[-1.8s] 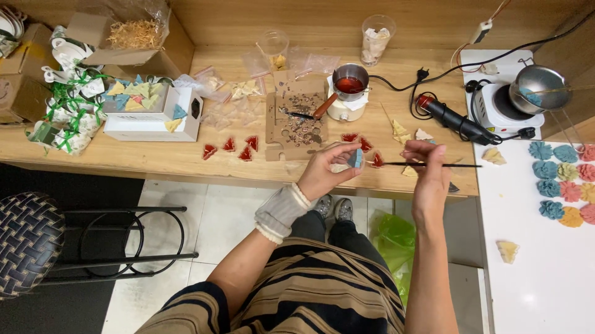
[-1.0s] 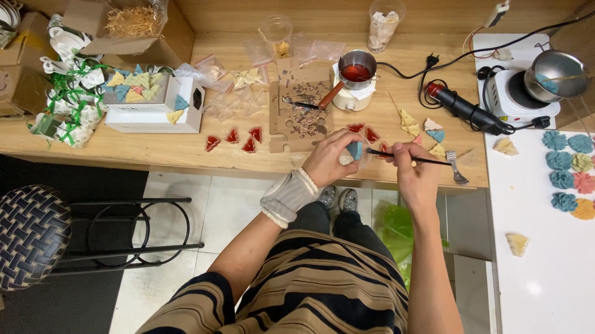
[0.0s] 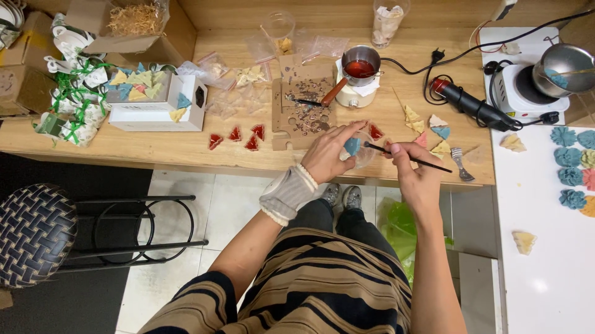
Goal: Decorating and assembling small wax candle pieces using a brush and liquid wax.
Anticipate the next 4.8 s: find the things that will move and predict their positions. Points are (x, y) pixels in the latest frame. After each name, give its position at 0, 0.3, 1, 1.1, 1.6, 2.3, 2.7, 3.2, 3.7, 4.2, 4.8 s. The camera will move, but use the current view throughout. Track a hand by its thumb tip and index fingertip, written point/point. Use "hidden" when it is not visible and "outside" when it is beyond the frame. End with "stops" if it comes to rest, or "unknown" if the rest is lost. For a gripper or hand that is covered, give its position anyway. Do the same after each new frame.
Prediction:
blue tree-shaped wax piece: (352, 146) (351, 144) (336, 136) (333, 138) (329, 134) (322, 136) (358, 142) (333, 139) (339, 145) (374, 142) (363, 140)
thin black brush: (407, 158) (405, 160) (421, 180) (425, 181) (590, 189) (441, 210) (388, 205) (551, 241) outside (447, 171) (406, 155)
left hand: (353, 161)/(364, 120) (353, 159)/(364, 123) (331, 139)/(335, 122) (326, 137)/(332, 122) (319, 132)/(328, 119) (311, 135)/(321, 121) (344, 140)/(357, 125) (324, 137)/(337, 123) (327, 142)/(341, 127) (359, 141)/(373, 121) (352, 132)/(367, 123)
right hand: (391, 145)/(387, 147) (391, 149)/(386, 152) (412, 166)/(400, 176) (416, 165)/(405, 177) outside/(578, 159) (440, 190)/(423, 209) (381, 198)/(381, 197) unknown

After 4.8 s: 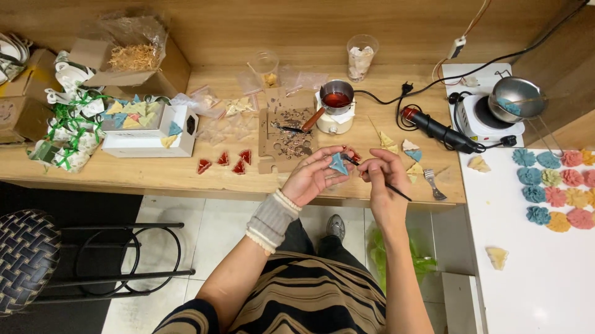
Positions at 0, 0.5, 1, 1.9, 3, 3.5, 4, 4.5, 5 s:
blue tree-shaped wax piece: (338, 164) (328, 158) (331, 155) (325, 151) (331, 160) (341, 166) (377, 173) (376, 175) (380, 178)
thin black brush: (376, 177) (374, 178) (368, 175) (356, 184) (374, 177) (365, 181) (396, 196) (400, 201) (405, 201)
left hand: (328, 157)/(341, 149) (320, 152)/(333, 144) (321, 159)/(332, 141) (316, 155)/(321, 139) (322, 167)/(331, 130) (332, 164)/(335, 146) (342, 162)/(350, 154) (329, 154)/(338, 151) (317, 154)/(320, 159)
right hand: (376, 165)/(373, 154) (372, 166)/(372, 154) (369, 167)/(370, 155) (355, 178)/(353, 164) (367, 170)/(369, 154) (346, 179)/(354, 168) (380, 184)/(382, 180) (383, 185)/(383, 183) (389, 188)/(391, 186)

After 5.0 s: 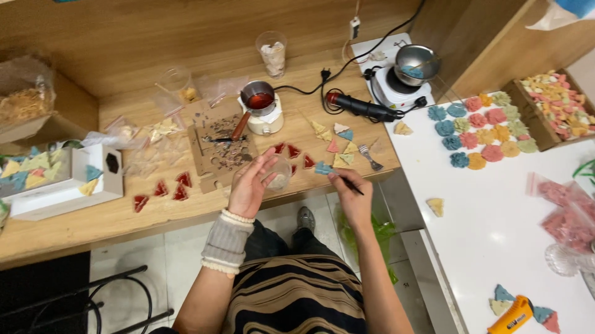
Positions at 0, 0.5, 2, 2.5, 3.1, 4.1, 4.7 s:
blue tree-shaped wax piece: (323, 168) (326, 175) (127, 194) (117, 205) stops
thin black brush: (350, 184) (339, 186) (239, 180) (261, 153) (259, 147) (325, 165) (309, 148)
left hand: (255, 160)/(261, 164) (223, 168)/(237, 147) (131, 193)/(104, 195) (186, 165)/(218, 151) (237, 159)/(255, 150) (201, 171)/(230, 158) (208, 173)/(228, 165)
right hand: (332, 175)/(334, 172) (331, 179)/(336, 174) (244, 180)/(244, 172) (267, 150)/(262, 145) (257, 142)/(251, 136) (330, 175)/(323, 161) (386, 133)/(412, 128)

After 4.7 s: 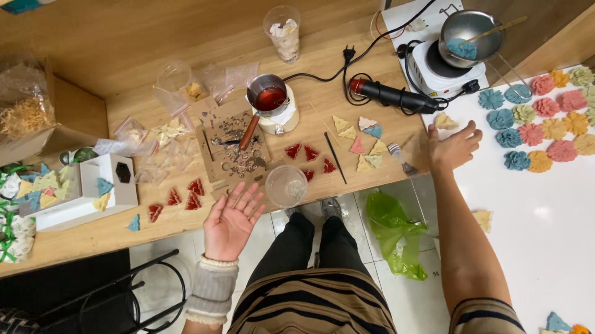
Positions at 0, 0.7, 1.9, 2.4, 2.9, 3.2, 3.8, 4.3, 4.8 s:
pale yellow tree-shaped wax piece: (445, 122) (410, 131) (238, 218) (241, 216) (240, 210) (252, 203) (278, 215) stops
long wooden skewer: (326, 125) (326, 125) (326, 125) (326, 113) (336, 117) (345, 112) (330, 231) (326, 241) (331, 239)
left hand: (222, 196)/(243, 184) (242, 187)/(262, 176) (225, 206)/(241, 190) (224, 205)/(246, 189) (226, 198)/(245, 182) (244, 192)/(260, 174) (263, 190)/(290, 184) (262, 193)/(288, 183) (265, 191)/(289, 179)
right hand: (431, 126)/(466, 120) (398, 141)/(426, 115) (371, 165)/(372, 163) (347, 129)/(347, 126) (347, 139)/(358, 135) (353, 144)/(352, 143) (307, 201)/(310, 196) (299, 200)/(303, 200) (299, 196)/(303, 200)

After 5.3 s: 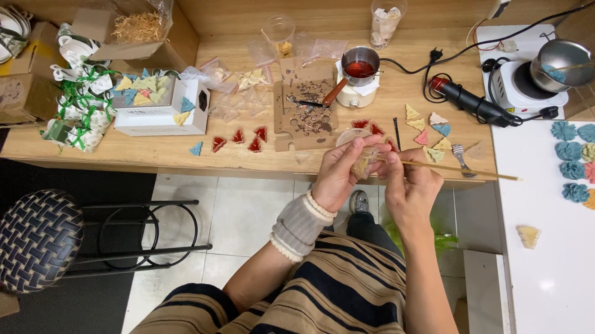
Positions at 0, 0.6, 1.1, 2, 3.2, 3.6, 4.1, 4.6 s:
pale yellow tree-shaped wax piece: (363, 162) (365, 159) (366, 159) (367, 158) (363, 156) (360, 151) (352, 142) (351, 143)
long wooden skewer: (446, 168) (452, 167) (448, 171) (450, 168) (426, 161) (421, 153) (415, 142) (395, 154)
left hand: (356, 140)/(379, 138) (356, 138)/(379, 135) (356, 137)/(379, 133) (355, 137)/(378, 131) (351, 138)/(374, 132) (347, 129)/(371, 126) (344, 125)/(361, 118) (347, 129)/(364, 120)
right hand: (393, 151)/(392, 158) (396, 151)/(392, 160) (392, 151)/(392, 160) (392, 150)/(392, 158) (377, 156)/(381, 162) (374, 150)/(378, 156) (374, 135)/(376, 134) (365, 137)/(368, 137)

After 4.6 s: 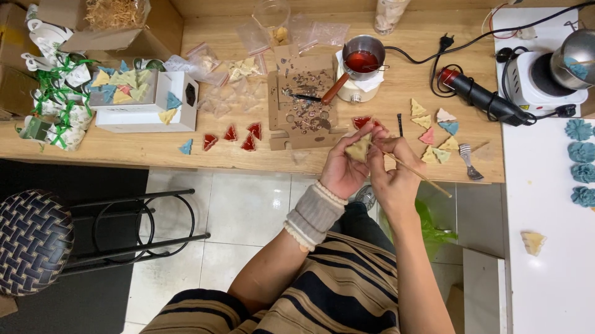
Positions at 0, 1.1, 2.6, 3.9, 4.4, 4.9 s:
long wooden skewer: (411, 170) (407, 172) (427, 173) (422, 174) stops
left hand: (355, 135)/(373, 124) (363, 140)/(380, 127) (362, 139)/(380, 125) (363, 136)/(384, 124) stops
right hand: (376, 147)/(380, 148) (382, 145)/(386, 149) (384, 154)/(386, 156) (383, 151)/(387, 154) (379, 153)/(381, 155) (372, 158)/(376, 158)

